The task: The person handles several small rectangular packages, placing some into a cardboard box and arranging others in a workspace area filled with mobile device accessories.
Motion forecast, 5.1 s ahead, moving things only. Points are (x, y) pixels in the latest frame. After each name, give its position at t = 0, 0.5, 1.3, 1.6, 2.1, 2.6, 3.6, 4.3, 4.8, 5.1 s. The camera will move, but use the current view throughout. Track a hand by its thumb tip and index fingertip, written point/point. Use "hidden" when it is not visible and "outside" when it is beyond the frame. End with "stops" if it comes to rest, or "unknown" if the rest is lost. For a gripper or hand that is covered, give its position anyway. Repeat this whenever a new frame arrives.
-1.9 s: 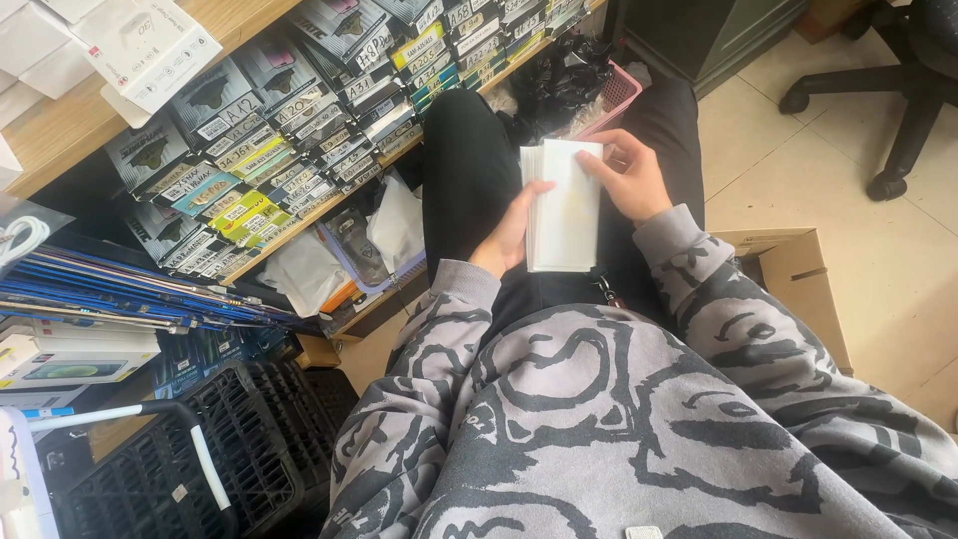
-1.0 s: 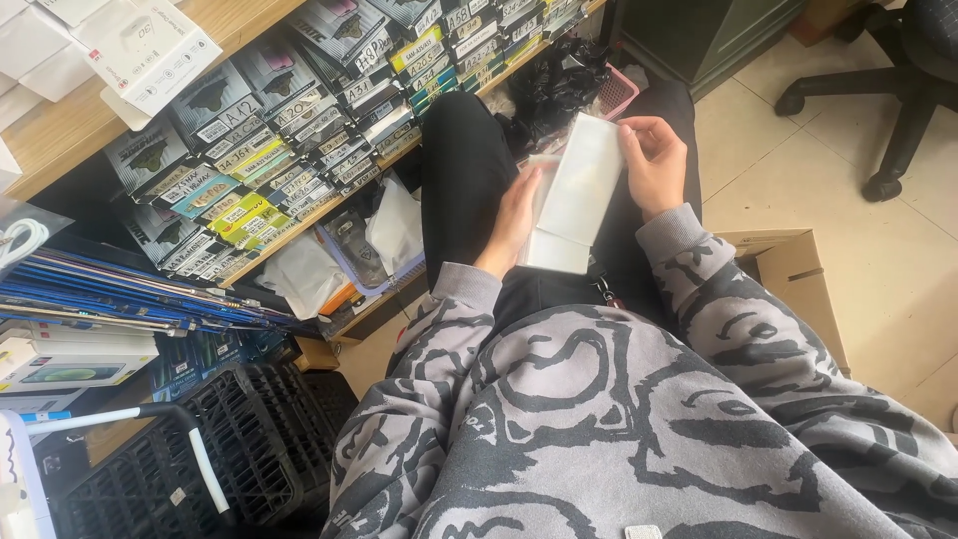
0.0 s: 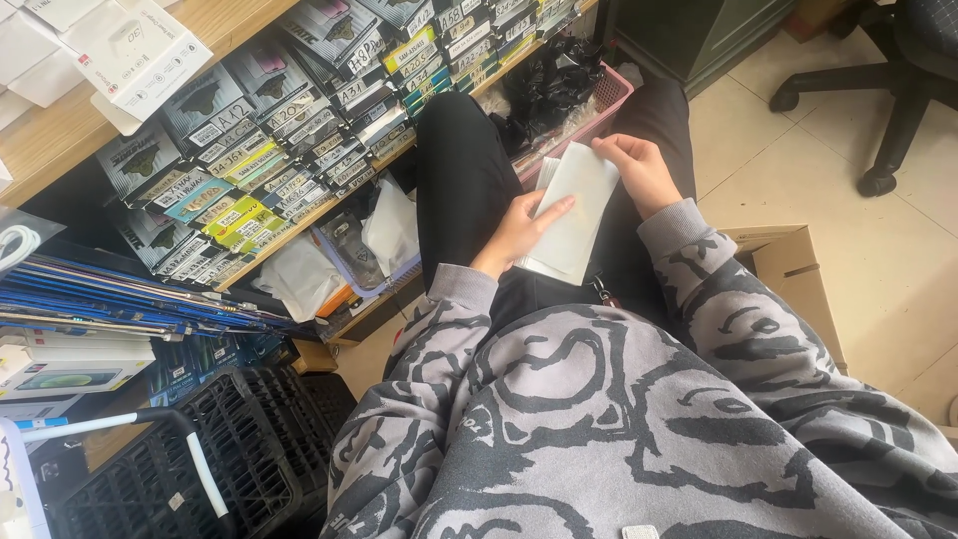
black screen protector with gold logo: hidden (594, 156) (650, 112) (593, 144) (582, 138) (569, 129) (577, 135) (584, 139) (587, 139) (589, 144)
left hand: (579, 202)/(579, 205) (580, 196)/(580, 203) (563, 181)/(566, 196) (565, 184)/(568, 202) (562, 177)/(564, 197) (549, 173)/(555, 193) (555, 174)/(559, 194) (560, 179)/(564, 201) stops
right hand: (596, 138)/(591, 155) (618, 117)/(609, 133) (690, 94)/(678, 105) (621, 107)/(617, 135) (596, 137)/(588, 99) (569, 153)/(549, 146) (569, 154)/(546, 156) (567, 163)/(548, 140) (569, 150)/(553, 144) (607, 122)/(622, 75)

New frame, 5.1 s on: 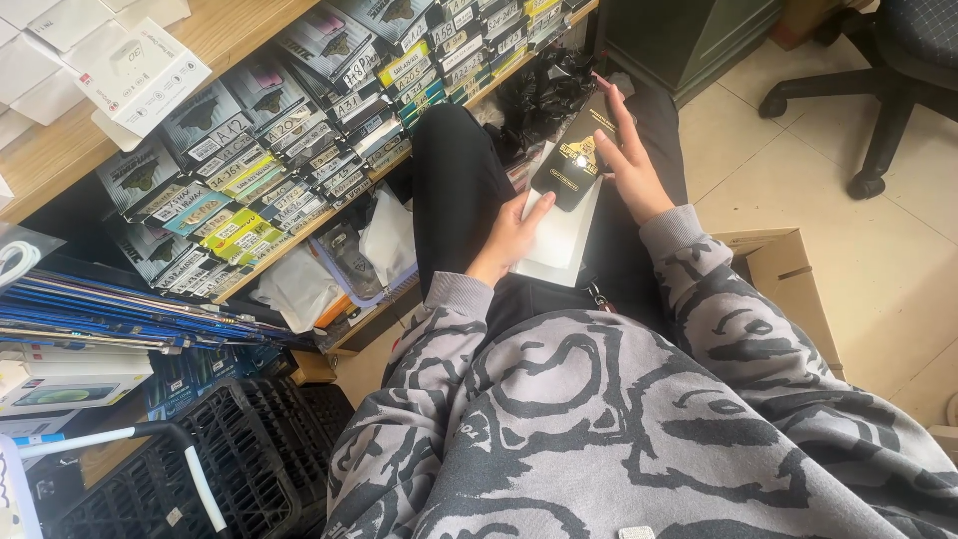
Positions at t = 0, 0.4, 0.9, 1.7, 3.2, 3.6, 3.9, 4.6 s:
stack of white screen protector sleeves: (560, 226) (549, 217) (558, 224) (542, 212) (559, 226) (551, 220) (550, 218) (544, 215)
black screen protector with gold logo: (581, 151) (562, 141) (575, 147) (547, 130) (580, 150) (566, 144) (566, 141) (551, 138)
left hand: (559, 189)/(560, 209) (545, 184)/(548, 206) (554, 186)/(555, 207) (536, 180)/(546, 197) (556, 188)/(558, 207) (549, 183)/(553, 204) (549, 184)/(553, 202) (542, 180)/(550, 200)
right hand: (598, 129)/(611, 84) (549, 187)/(532, 163) (599, 129)/(615, 81) (560, 175)/(540, 171) (593, 131)/(600, 91) (556, 173)/(546, 139) (555, 185)/(539, 177) (555, 180)/(542, 148)

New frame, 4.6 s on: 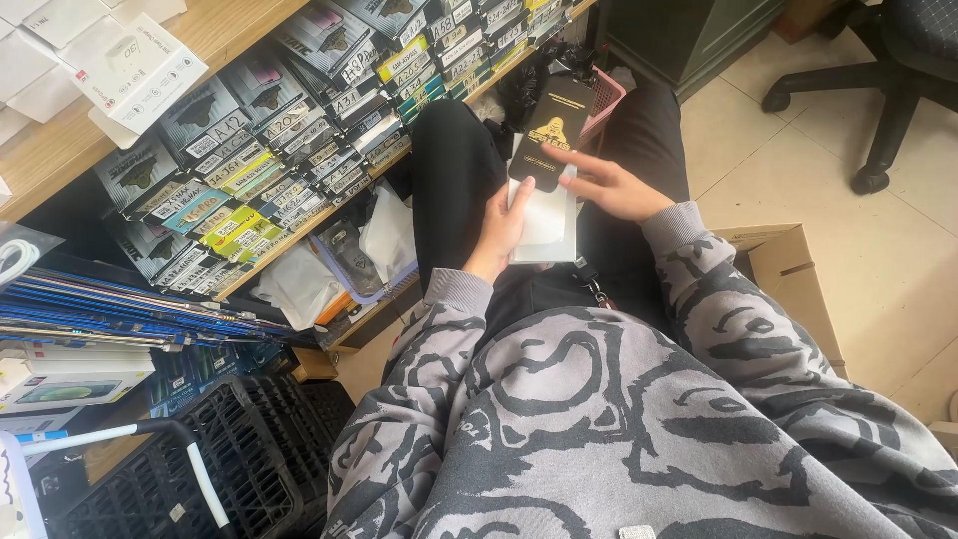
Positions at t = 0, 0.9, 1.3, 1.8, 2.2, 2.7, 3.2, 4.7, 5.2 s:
stack of white screen protector sleeves: (543, 211) (558, 221) (549, 216) (559, 223) (555, 221) (554, 218) (555, 221) (541, 217) (548, 220)
black screen protector with gold logo: (551, 133) (577, 144) (567, 140) (580, 148) (575, 146) (575, 142) (576, 142) (554, 133) (564, 145)
right hand: (555, 175)/(542, 143) (602, 127)/(620, 81) (548, 189)/(530, 173) (586, 131)/(577, 106) (560, 165)/(554, 126) (554, 162)/(535, 165) (587, 132)/(613, 81) (556, 189)/(529, 177) (584, 142)/(599, 92)

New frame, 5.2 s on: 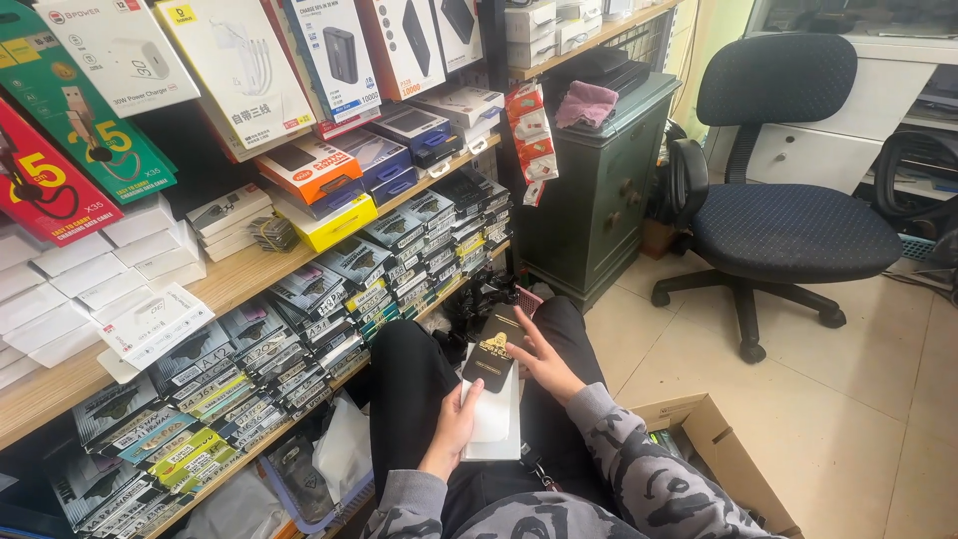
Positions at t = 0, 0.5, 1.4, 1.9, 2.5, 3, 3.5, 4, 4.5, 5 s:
right hand: (509, 344)/(515, 309) (492, 384)/(471, 375) (496, 363)/(488, 330) (497, 359)/(479, 352) (496, 362)/(481, 339) (493, 370)/(474, 369) (506, 346)/(507, 315) (494, 367)/(476, 362) (496, 352)/(491, 318) (492, 360)/(480, 344)

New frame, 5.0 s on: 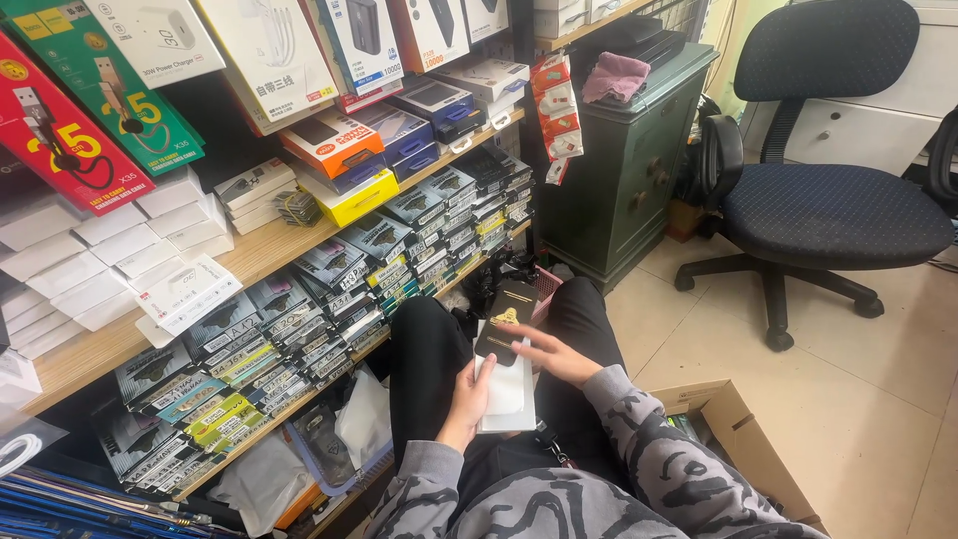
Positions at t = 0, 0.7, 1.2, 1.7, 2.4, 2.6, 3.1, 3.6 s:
black screen protector with gold logo: (506, 320) (501, 318) (510, 324) (523, 333) (523, 330) (526, 334) (520, 330) (522, 327)
right hand: (510, 338)/(498, 323) (500, 362)/(484, 344) (517, 332)/(507, 312) (524, 323)/(525, 289) (510, 337)/(498, 330) (524, 317)/(522, 292) (505, 349)/(495, 319) (504, 352)/(490, 351)

